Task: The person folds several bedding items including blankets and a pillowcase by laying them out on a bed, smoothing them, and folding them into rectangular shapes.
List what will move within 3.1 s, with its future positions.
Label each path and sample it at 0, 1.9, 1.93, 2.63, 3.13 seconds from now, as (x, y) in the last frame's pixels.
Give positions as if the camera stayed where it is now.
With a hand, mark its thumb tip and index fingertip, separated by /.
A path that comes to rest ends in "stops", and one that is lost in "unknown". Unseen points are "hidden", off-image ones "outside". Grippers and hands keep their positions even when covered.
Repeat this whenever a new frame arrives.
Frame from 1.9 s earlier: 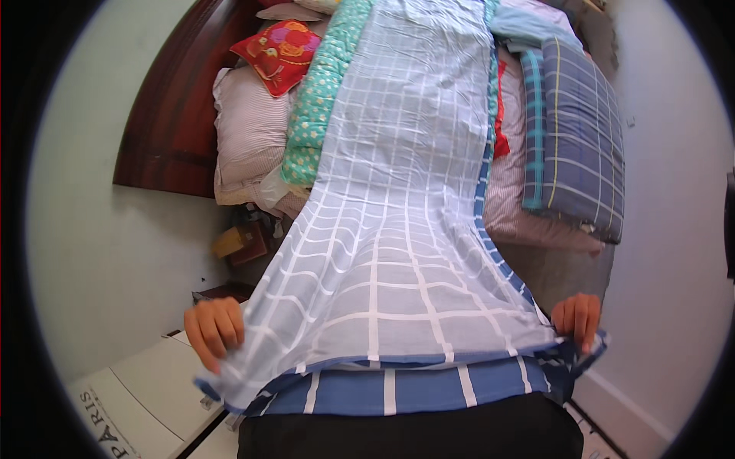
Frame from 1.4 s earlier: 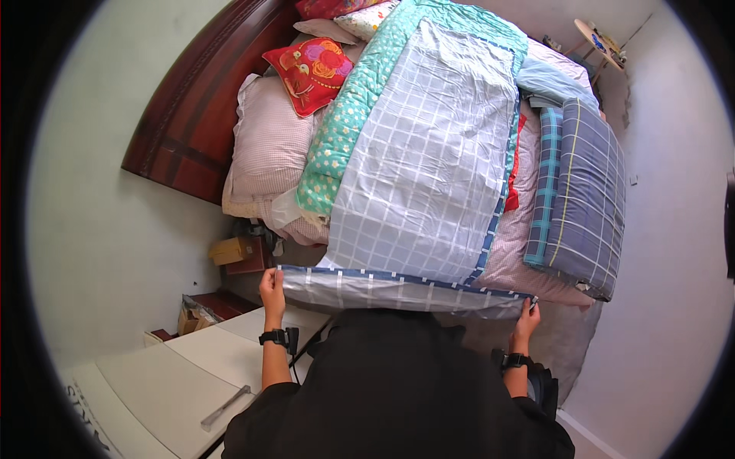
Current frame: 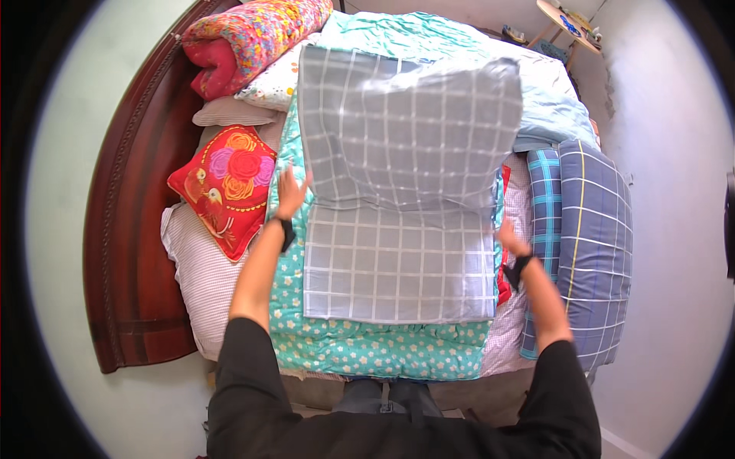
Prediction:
light grey checked sheet with blue trim: (402, 201) (368, 313) (369, 315) (378, 286) (372, 275)
left hand: (322, 172)/(299, 156) (307, 417)/(304, 419) (306, 408)/(301, 407) (346, 307)/(347, 276) (315, 290)/(317, 281)
right hand: (497, 227)/(518, 214) (445, 399)/(452, 393) (443, 387)/(448, 382) (410, 309)/(415, 292) (450, 286)/(453, 279)

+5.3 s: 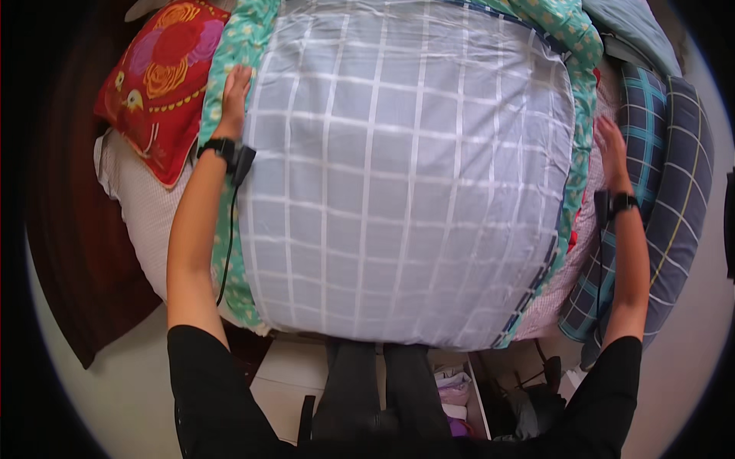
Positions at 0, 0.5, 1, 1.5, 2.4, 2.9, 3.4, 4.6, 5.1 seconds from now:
light grey checked sheet with blue trim: (402, 172) (402, 172) (393, 235) (391, 238) (368, 365) (371, 345) (379, 310) (421, 119) (415, 129)
left hand: (247, 61)/(239, 57) (297, 328)/(268, 314) (303, 327)/(297, 320) (290, 348)/(290, 342) (251, 393)/(244, 385) (264, 399)/(263, 392) (224, 359)/(229, 357) (268, 201)/(266, 225) (229, 198)/(230, 192)
right hand: (601, 113)/(598, 101) (465, 342)/(479, 335) (462, 334)/(474, 322) (451, 355)/(455, 350) (498, 404)/(498, 402) (479, 408)/(479, 401) (534, 366)/(533, 359) (513, 231)/(499, 237) (549, 233)/(550, 227)

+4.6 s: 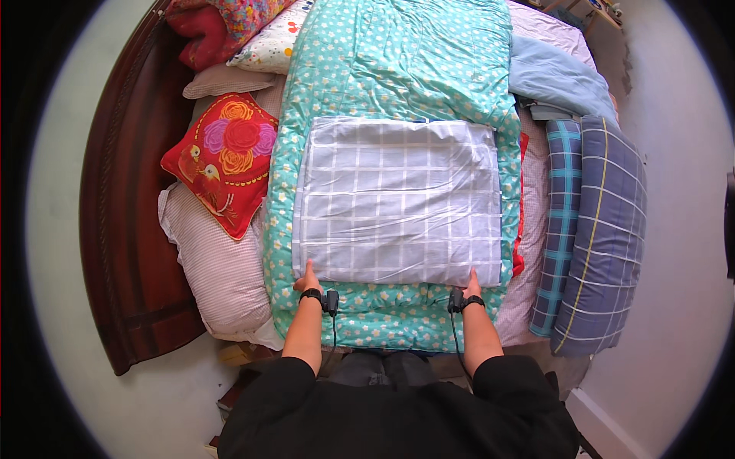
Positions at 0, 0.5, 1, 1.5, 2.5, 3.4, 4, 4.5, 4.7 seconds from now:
light grey checked sheet with blue trim: (399, 201) (394, 210) (382, 298) (427, 302) (440, 300) (445, 301) (440, 400) outside (533, 457)
left hand: (307, 258)/(303, 276) (290, 253)/(286, 250) (263, 321)/(258, 310) (410, 329)/(408, 321) (409, 347)/(415, 329) (400, 345)/(393, 328) (359, 404)/(374, 395) (514, 457)/(524, 453) (540, 445)/(545, 440)
right hand: (470, 263)/(464, 270) (485, 255)/(488, 253) (499, 324)/(508, 312) (454, 338)/(453, 339) (464, 338)/(456, 336) (466, 341)/(480, 334) (487, 403)/(495, 397) outside (551, 458)/(555, 457)

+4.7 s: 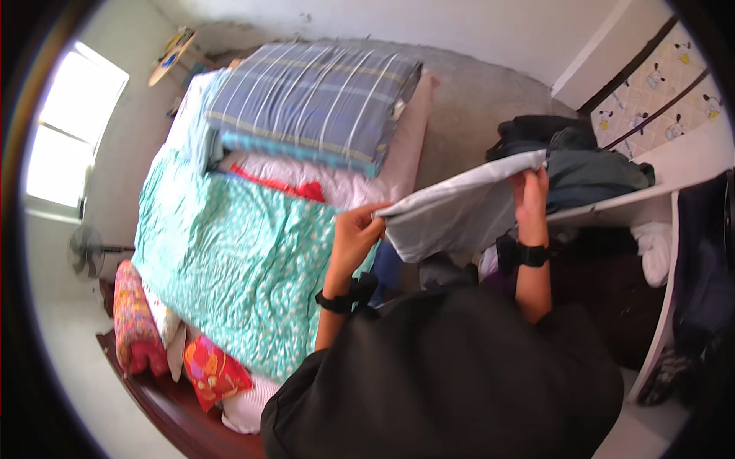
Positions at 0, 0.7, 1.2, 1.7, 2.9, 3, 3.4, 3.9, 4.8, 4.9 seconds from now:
light grey checked sheet with blue trim: (456, 209) (498, 104) (507, 40) (447, 0) (271, 16) (263, 22) (198, 91) (207, 116) stops
left hand: (382, 214)/(389, 202) (462, 51)/(468, 51) (467, 1)/(471, 2) outside (263, 7)/(262, 9) (253, 13)/(253, 13) (162, 89)/(165, 93) (248, 53)/(250, 54) (365, 7)/(363, 11) (374, 4)/(372, 7)
right hand: (522, 160)/(525, 152) (547, 92)/(549, 90) (538, 30)/(538, 31) outside (243, 4)/(243, 4) (231, 12)/(232, 12) (154, 70)/(151, 76) (246, 68)/(249, 65) (289, 64)/(288, 66) (301, 50)/(304, 51)

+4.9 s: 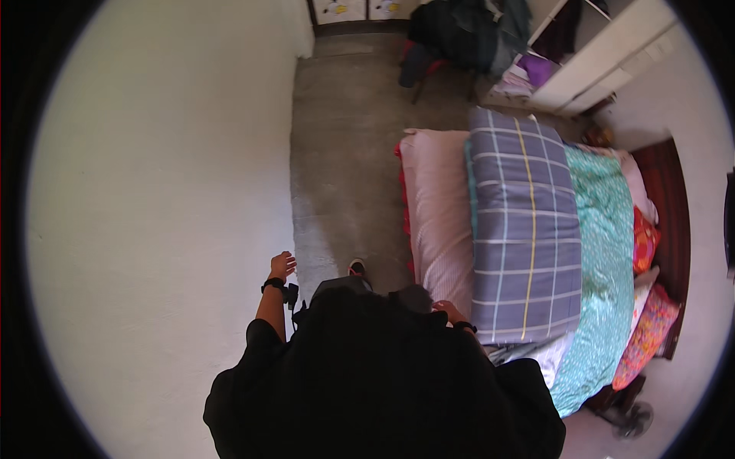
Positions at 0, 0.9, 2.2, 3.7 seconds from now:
left hand: (291, 249)/(293, 252) (305, 112)/(305, 118) (515, 76)/(512, 77) (602, 174)/(597, 174)
right hand: (432, 307)/(431, 303) (436, 137)/(435, 143) (539, 124)/(538, 132) (558, 181)/(554, 181)

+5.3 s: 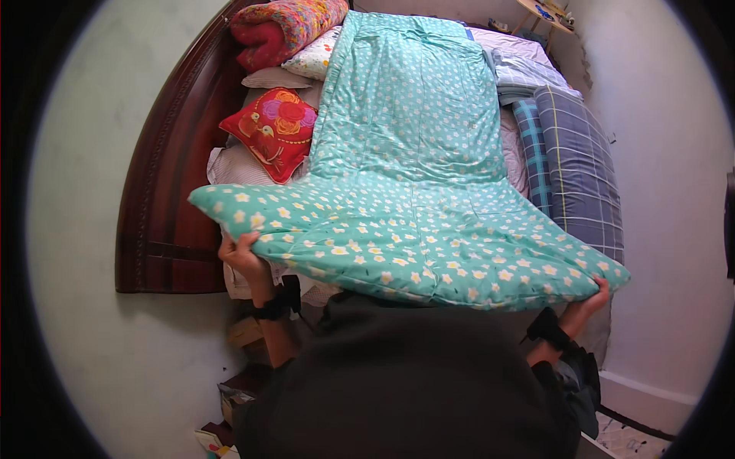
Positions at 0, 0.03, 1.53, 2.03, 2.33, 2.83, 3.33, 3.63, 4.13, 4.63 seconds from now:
teal floral quilt: (411, 189) (410, 197) (393, 137) (419, 93) (426, 98) (419, 105) (415, 102) (422, 91) (412, 189) (407, 203)
left hand: (258, 228)/(255, 225) (267, 229)/(266, 228) (318, 148)/(316, 156) (393, 55)/(392, 56) (355, 150)/(351, 155) (339, 138)/(325, 129) (344, 136)/(336, 133) (347, 109)/(344, 106) (283, 263)/(281, 256) (308, 276)/(297, 281)
right hand: (599, 284)/(598, 274) (590, 278)/(588, 270) (508, 160)/(505, 162) (530, 108)/(527, 110) (492, 173)/(493, 175) (496, 146)/(510, 143) (494, 143)/(501, 144) (507, 125)/(510, 122) (546, 260)/(546, 255) (503, 278)/(505, 282)

